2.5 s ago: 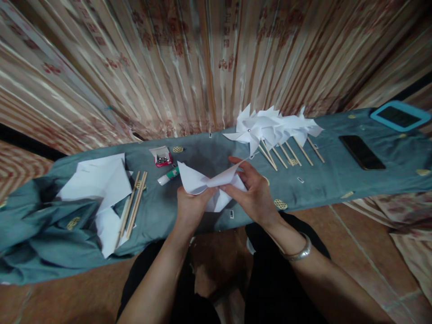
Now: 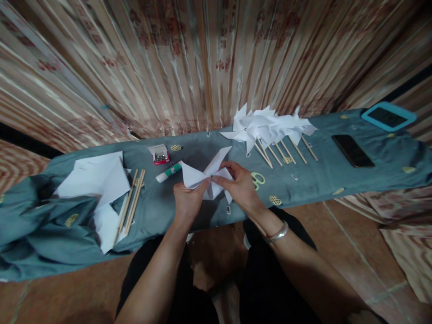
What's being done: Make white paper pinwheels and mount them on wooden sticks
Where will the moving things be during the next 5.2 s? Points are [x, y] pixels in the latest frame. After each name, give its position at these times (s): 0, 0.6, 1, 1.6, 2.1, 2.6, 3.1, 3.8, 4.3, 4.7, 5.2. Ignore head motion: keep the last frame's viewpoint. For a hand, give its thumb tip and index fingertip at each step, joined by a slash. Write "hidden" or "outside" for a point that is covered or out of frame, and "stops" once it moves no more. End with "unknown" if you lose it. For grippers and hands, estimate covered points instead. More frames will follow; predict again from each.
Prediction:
left hand: [210, 179]/[206, 180] [210, 180]/[205, 176] [209, 185]/[205, 182] [210, 194]/[213, 196] [213, 199]/[215, 198] [215, 198]/[217, 197] [215, 197]/[217, 197] stops
right hand: [211, 177]/[218, 168] [212, 177]/[215, 175] [214, 183]/[214, 181] [216, 194]/[215, 201] [218, 195]/[216, 200] [216, 197]/[217, 201] [220, 198]/[217, 201] [223, 196]/[216, 197] [222, 197]/[214, 197] [217, 199]/[216, 199] [221, 201]/[214, 200]

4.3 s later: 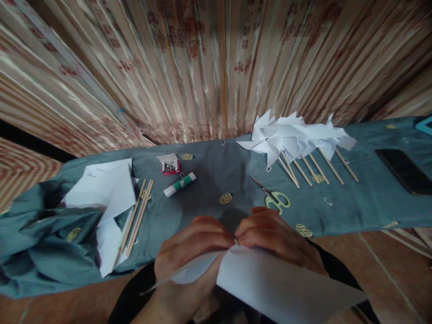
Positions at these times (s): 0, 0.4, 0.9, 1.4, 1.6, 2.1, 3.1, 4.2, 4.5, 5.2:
wooden stick: [139, 216] [139, 216] [139, 216] [139, 216] [139, 216] [139, 216] [139, 216] [139, 216] [142, 199] [155, 210]
left hand: [252, 263]/[244, 257] [255, 266]/[241, 259] [247, 261]/[240, 252] [253, 270]/[241, 262] [235, 241]/[232, 239] [236, 235]/[232, 221] [226, 238]/[221, 228] [165, 222]/[172, 213] [141, 213]/[145, 208] [149, 225]/[153, 219]
right hand: [252, 255]/[239, 250] [243, 254]/[242, 251] [251, 262]/[239, 253] [249, 266]/[242, 258] [241, 244]/[238, 245] [236, 235]/[234, 232] [231, 237]/[224, 224] [237, 265]/[225, 253] [228, 272]/[217, 259] [225, 271]/[218, 261]

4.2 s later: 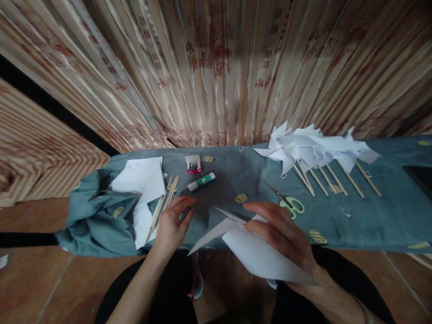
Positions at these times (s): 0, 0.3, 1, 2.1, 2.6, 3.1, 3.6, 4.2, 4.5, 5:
wooden stick: [169, 197] [171, 189] [187, 195] [240, 231] [246, 226] [249, 225] [252, 226] [238, 249] [230, 263] [217, 285]
left hand: [192, 207]/[196, 202] [170, 200]/[172, 197] [183, 205]/[185, 202] [241, 239]/[235, 247] [241, 239]/[240, 237] [242, 235]/[236, 250] [238, 237]/[234, 251] [238, 242]/[235, 247] [237, 233]/[234, 240] [235, 250]/[234, 246]
right hand: [254, 239]/[245, 228] [246, 245]/[237, 234] [244, 244]/[238, 237] [274, 223]/[273, 223] [274, 230]/[275, 227] [273, 235]/[273, 228] [275, 231]/[276, 227] [268, 216]/[260, 215] [260, 204]/[253, 203] [241, 217]/[238, 210]

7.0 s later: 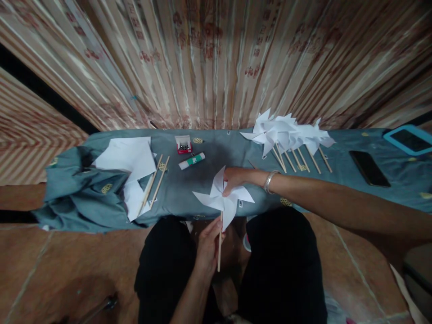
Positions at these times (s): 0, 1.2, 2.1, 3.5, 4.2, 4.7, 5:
wooden stick: [220, 238] [218, 243] [220, 238] [218, 238] [218, 234] [220, 192] [226, 173]
left hand: [225, 222]/[224, 216] [223, 225]/[223, 219] [222, 221]/[225, 218] [221, 221]/[224, 217] [223, 217]/[222, 210] [226, 179]/[220, 174] [231, 162]/[225, 159]

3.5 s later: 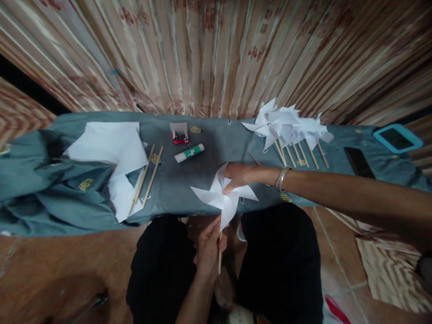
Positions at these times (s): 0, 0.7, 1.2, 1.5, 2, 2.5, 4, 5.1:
wooden stick: [221, 238] [222, 236] [227, 191] [232, 169] [231, 158] [230, 155] [234, 161] [235, 165]
left hand: [225, 221]/[225, 215] [229, 218]/[224, 208] [235, 177]/[225, 170] [239, 157]/[231, 153] [239, 155]/[231, 155] [238, 159]/[230, 156] [243, 164]/[234, 160] [242, 164]/[236, 159]
right hand: [224, 194]/[229, 186] [243, 166]/[241, 180] [269, 162]/[259, 169] [228, 186]/[228, 191] [225, 176]/[224, 180] [247, 146]/[243, 144] [268, 136]/[268, 133] [253, 147]/[250, 149]

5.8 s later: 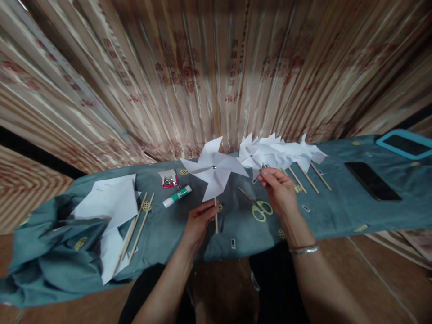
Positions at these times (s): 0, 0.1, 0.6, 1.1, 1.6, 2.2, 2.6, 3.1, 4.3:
left hand: [222, 208]/[218, 201] [223, 209]/[220, 203] [222, 209]/[218, 203] [221, 207]/[217, 201] [221, 208]/[218, 201] [223, 209]/[219, 203] [226, 214]/[224, 208] [224, 212]/[222, 206] [223, 210]/[221, 203]
right hand: [258, 172]/[258, 174] [260, 170]/[260, 169] [243, 179]/[243, 183] [230, 188]/[233, 195] [217, 198]/[220, 202] [248, 174]/[246, 183] [252, 171]/[250, 169] [247, 176]/[246, 178] [226, 194]/[227, 201]

